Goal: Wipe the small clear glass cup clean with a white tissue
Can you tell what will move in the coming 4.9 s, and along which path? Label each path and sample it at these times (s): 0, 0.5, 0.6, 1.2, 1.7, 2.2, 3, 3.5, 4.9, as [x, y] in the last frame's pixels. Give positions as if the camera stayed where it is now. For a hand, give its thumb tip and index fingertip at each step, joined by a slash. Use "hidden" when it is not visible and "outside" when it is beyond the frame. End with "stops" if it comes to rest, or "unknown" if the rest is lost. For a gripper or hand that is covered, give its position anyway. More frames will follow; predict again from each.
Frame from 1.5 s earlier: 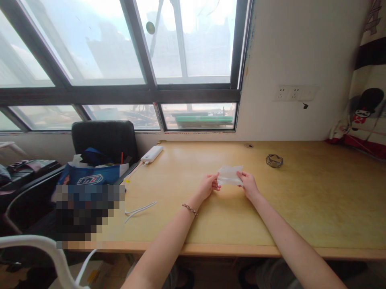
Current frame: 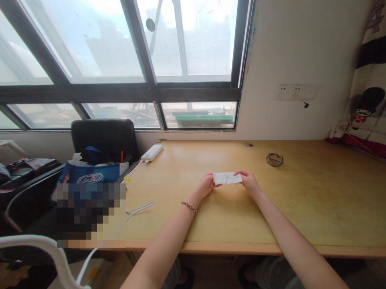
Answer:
left hand: [220, 178]/[223, 175] [216, 179]/[215, 175] [216, 179]/[215, 177] [222, 177]/[224, 177] [227, 180]/[227, 181] [224, 177]/[222, 169] [227, 181]/[231, 179] [225, 185]/[231, 183] [226, 176]/[233, 183]
right hand: [238, 177]/[234, 176] [238, 178]/[235, 180] [239, 177]/[237, 179] [239, 175]/[243, 175] [240, 171]/[242, 165] [234, 175]/[226, 172] [242, 167]/[234, 165] [240, 168]/[232, 170] [238, 170]/[228, 170]

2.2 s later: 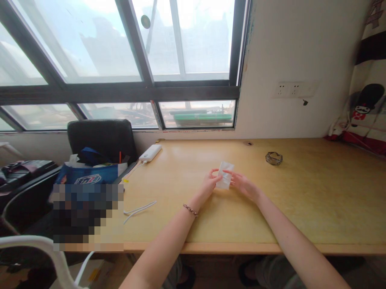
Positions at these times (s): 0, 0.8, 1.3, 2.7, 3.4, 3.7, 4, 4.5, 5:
white tissue: [224, 176] [229, 178] [229, 180] [226, 183] [233, 174] [228, 171] [230, 176] stops
left hand: [223, 176]/[221, 169] [226, 181]/[230, 179] [223, 185]/[229, 183] [225, 176]/[232, 183] [222, 175]/[227, 183] [216, 171]/[219, 175] [216, 173]/[219, 178] [229, 189]/[230, 183] [229, 189]/[232, 184]
right hand: [233, 175]/[225, 172] [241, 166]/[232, 164] [239, 168]/[230, 169] [237, 169]/[227, 170] [243, 168]/[238, 164] [241, 168]/[237, 166] [240, 170]/[237, 170] [241, 173]/[237, 173] [242, 176]/[242, 168]

